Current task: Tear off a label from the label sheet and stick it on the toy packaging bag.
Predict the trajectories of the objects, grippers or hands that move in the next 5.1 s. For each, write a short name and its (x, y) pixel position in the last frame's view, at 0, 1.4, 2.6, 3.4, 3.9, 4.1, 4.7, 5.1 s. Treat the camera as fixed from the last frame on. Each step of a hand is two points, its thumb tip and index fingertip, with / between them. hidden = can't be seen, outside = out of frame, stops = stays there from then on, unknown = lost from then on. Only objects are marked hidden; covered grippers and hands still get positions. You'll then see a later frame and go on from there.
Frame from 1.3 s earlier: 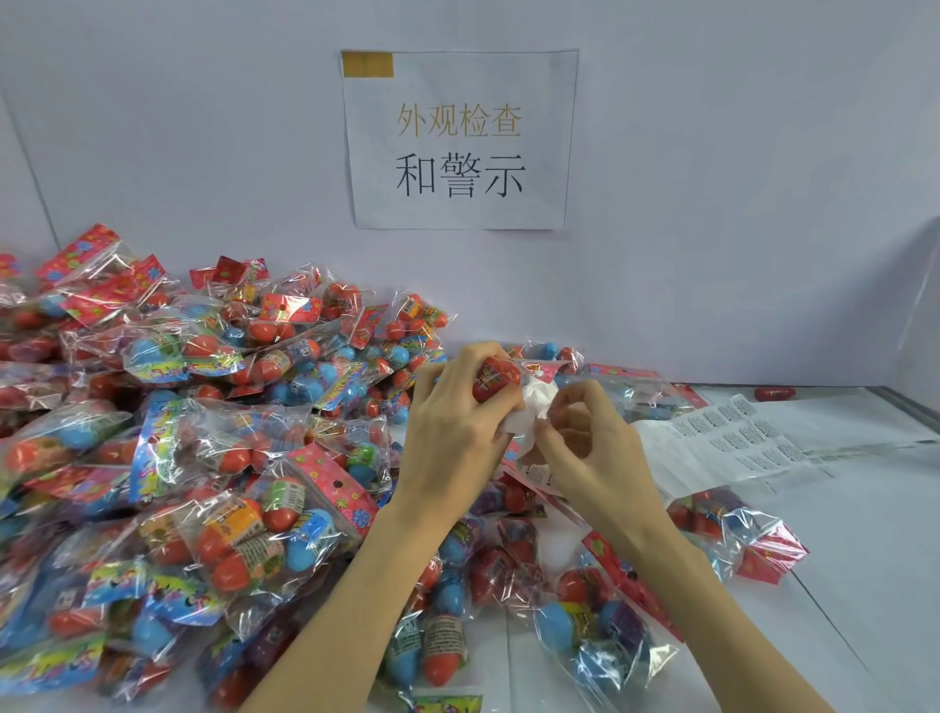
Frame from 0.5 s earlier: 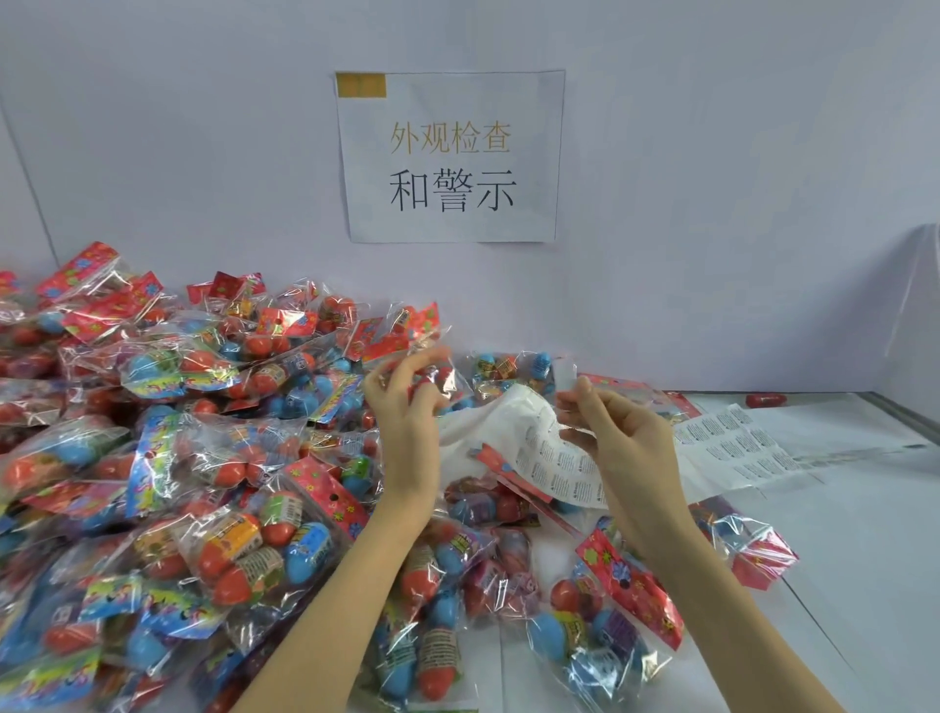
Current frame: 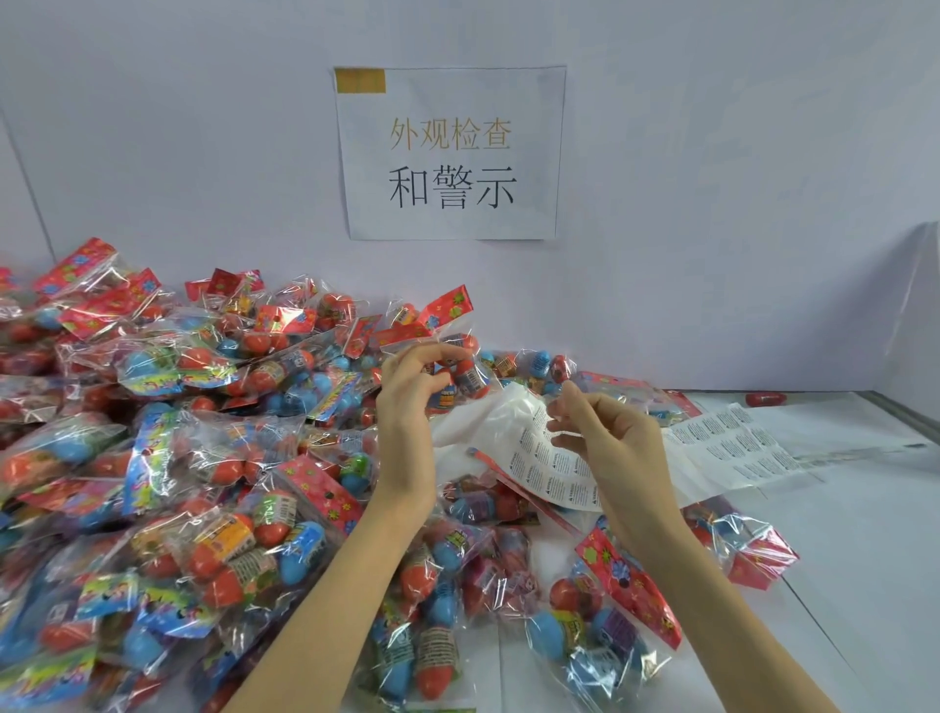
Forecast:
toy egg bag with red header: (452, 360) (500, 382) (500, 380) (510, 375) (514, 375) (572, 340) hidden hidden
left hand: (444, 382)/(474, 356) (512, 399)/(488, 369) (527, 402)/(490, 363) (534, 408)/(510, 376) (516, 384)/(518, 379) (458, 358)/(484, 366) (420, 447)/(424, 424) (402, 456)/(401, 451)
right hand: (567, 384)/(545, 408) (542, 406)/(558, 375) (541, 408)/(551, 385) (550, 390)/(538, 401) (551, 393)/(544, 412) (608, 362)/(598, 371) (616, 386)/(587, 358) (600, 390)/(571, 370)

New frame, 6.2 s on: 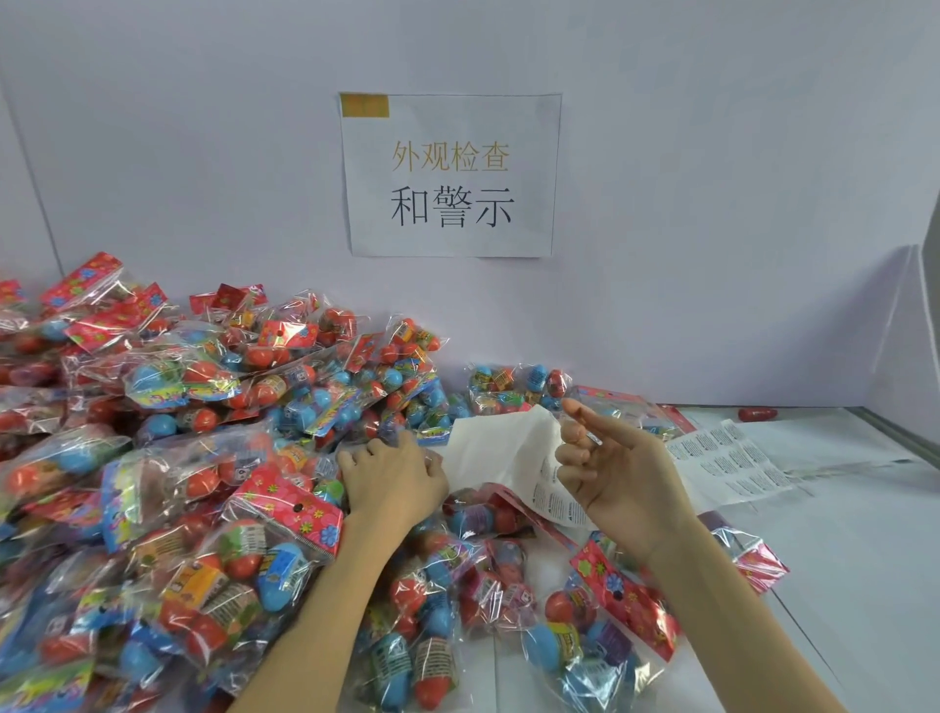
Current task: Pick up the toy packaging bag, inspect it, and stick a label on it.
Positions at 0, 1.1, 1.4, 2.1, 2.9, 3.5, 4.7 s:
toy egg bag with blue header: hidden (525, 433) (529, 446) (513, 470) (517, 467) (529, 463) (507, 433)
left hand: (425, 458)/(397, 432) (494, 417)/(502, 387) (509, 407)/(509, 407) (513, 414)/(506, 416) (492, 394)/(491, 411) (499, 406)/(510, 414) (481, 394)/(490, 395)
right hand: (571, 418)/(557, 409) (551, 409)/(519, 433) (551, 420)/(523, 422) (534, 422)/(519, 421) (559, 403)/(531, 425) (568, 410)/(556, 420) (566, 406)/(545, 411)

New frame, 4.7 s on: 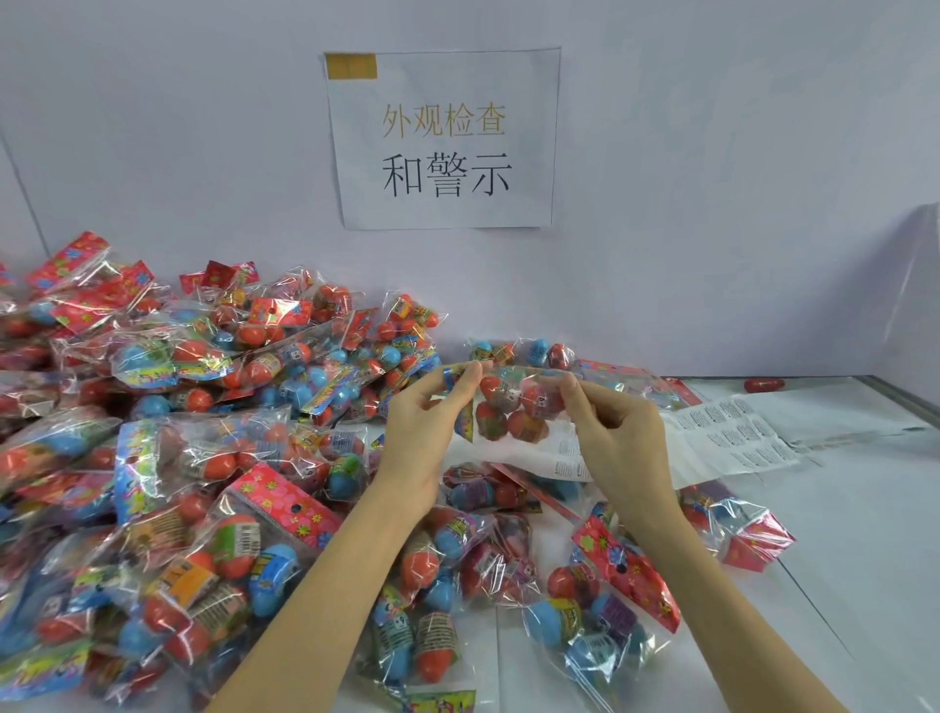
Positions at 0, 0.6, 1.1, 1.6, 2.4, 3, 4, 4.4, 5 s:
toy egg bag with blue header: (507, 407) (489, 407) (492, 413) (496, 398) (481, 390) (475, 392) (481, 402) (478, 398) (445, 383)
left hand: (479, 367)/(489, 369) (479, 365)/(486, 368) (469, 362)/(484, 366) (438, 348)/(454, 369) (437, 366)/(442, 360) (436, 363)/(442, 358) (502, 378)/(463, 350) (486, 372)/(459, 341) (477, 376)/(447, 330)
right hand: (568, 378)/(546, 384) (543, 386)/(535, 381) (549, 400)/(550, 393) (560, 394)/(553, 401) (512, 442)/(529, 382) (509, 447)/(516, 389) (532, 410)/(536, 412) (505, 426)/(522, 418) (545, 413)/(535, 395)

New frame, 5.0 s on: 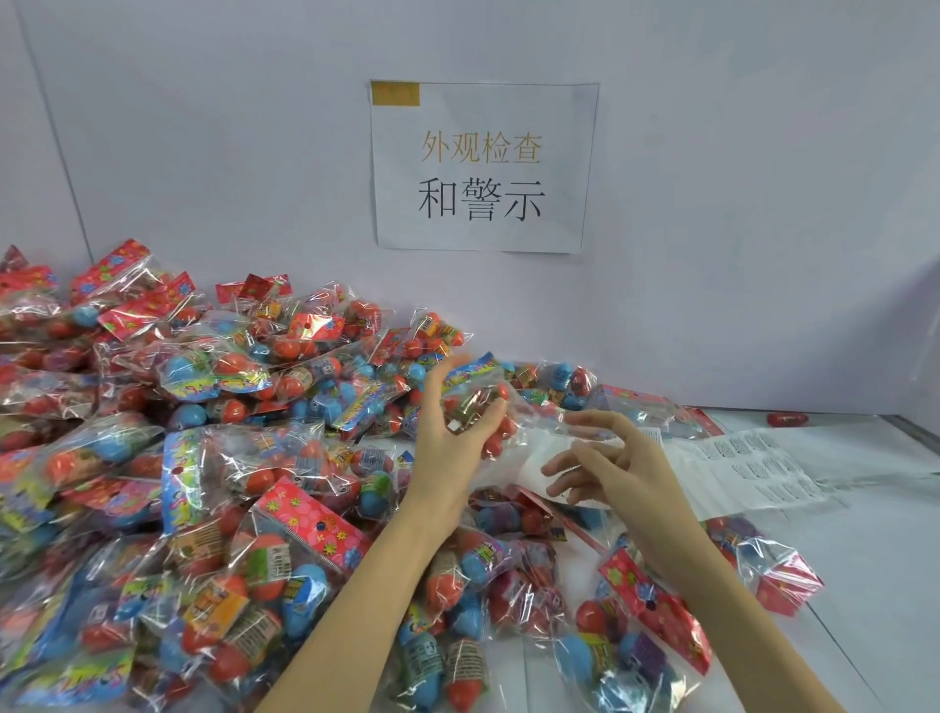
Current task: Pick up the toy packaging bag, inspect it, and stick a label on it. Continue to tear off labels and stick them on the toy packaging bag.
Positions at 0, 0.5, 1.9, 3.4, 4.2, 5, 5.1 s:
long white label sheet: (683, 470) (639, 425) (674, 403) (585, 474) (584, 481) (592, 492) (593, 494)
toy egg bag with blue header: (477, 407) (452, 398) (462, 420) (414, 392) (512, 396) stops
left hand: (509, 402)/(482, 355) (474, 414)/(505, 405) (514, 456)/(499, 443) (456, 378)/(466, 397) (552, 437)/(543, 439) (569, 444)/(559, 421) (573, 443)/(560, 420)
right hand: (575, 442)/(565, 423) (583, 474)/(552, 475) (637, 459)/(635, 415) (572, 429)/(566, 435) (584, 425)/(581, 383) (587, 434)/(577, 420) (591, 432)/(581, 419)

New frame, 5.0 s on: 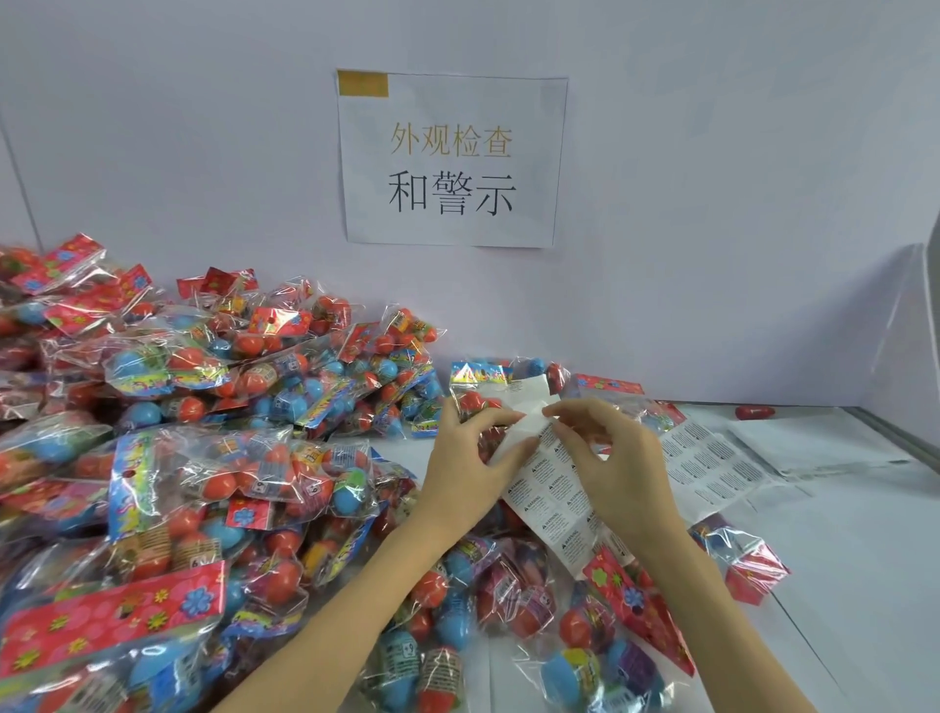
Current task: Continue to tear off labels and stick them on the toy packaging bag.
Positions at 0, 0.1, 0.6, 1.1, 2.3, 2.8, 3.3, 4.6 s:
toy egg bag with blue header: (479, 391) (480, 390) (500, 395) (495, 394) (494, 397) (488, 394) (484, 395) (460, 387)
left hand: (538, 437)/(528, 415) (541, 436)/(529, 414) (529, 429)/(536, 433) (523, 424)/(535, 438) (522, 428)/(529, 435) (522, 432)/(524, 431) (520, 426)/(520, 431) (484, 396)/(493, 360)
right hand: (556, 427)/(546, 413) (560, 425)/(549, 412) (561, 422)/(547, 415) (555, 430)/(539, 409) (551, 436)/(542, 428) (551, 433)/(543, 422) (550, 426)/(538, 417) (594, 393)/(582, 375)

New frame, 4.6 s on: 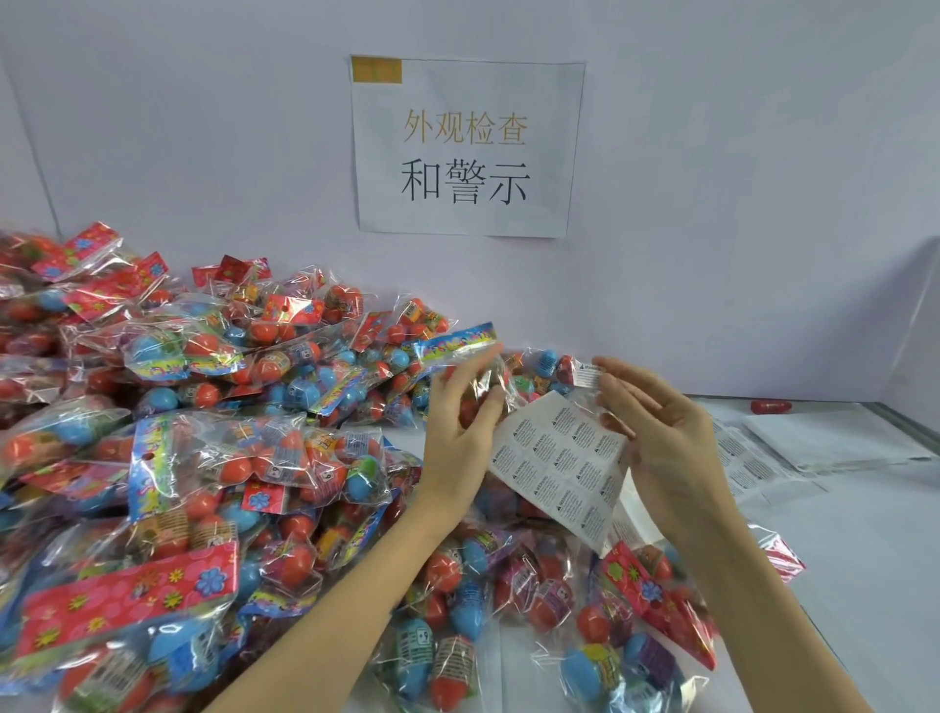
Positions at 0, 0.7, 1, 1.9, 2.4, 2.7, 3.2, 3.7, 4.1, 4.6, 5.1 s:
long white label sheet: (576, 468) (569, 493) stops
toy egg bag with blue header: (473, 376) (495, 382) (497, 384) (520, 385) (528, 388) (537, 395) (530, 399) hidden hidden hidden hidden
multicolor toy egg bag with red floral header: (132, 641) (132, 641) (132, 641) (132, 641) (132, 641) (132, 641) (132, 641) (132, 641) (132, 641) (176, 574) (480, 407)
left hand: (496, 385)/(506, 349) (494, 415)/(495, 347) (512, 399)/(494, 339) (534, 412)/(518, 347) (521, 395)/(491, 322) (527, 396)/(502, 350) (511, 386)/(496, 347) (506, 385)/(509, 378) unknown
right hand: (609, 383)/(596, 365) (552, 408)/(576, 365) (549, 409)/(573, 366) (564, 401)/(549, 409) (559, 405)/(557, 398) (565, 399)/(544, 408) (566, 398)/(554, 400) (765, 346)/(733, 314) (331, 484)/(318, 479) (240, 500)/(257, 493) (514, 389)/(519, 391)

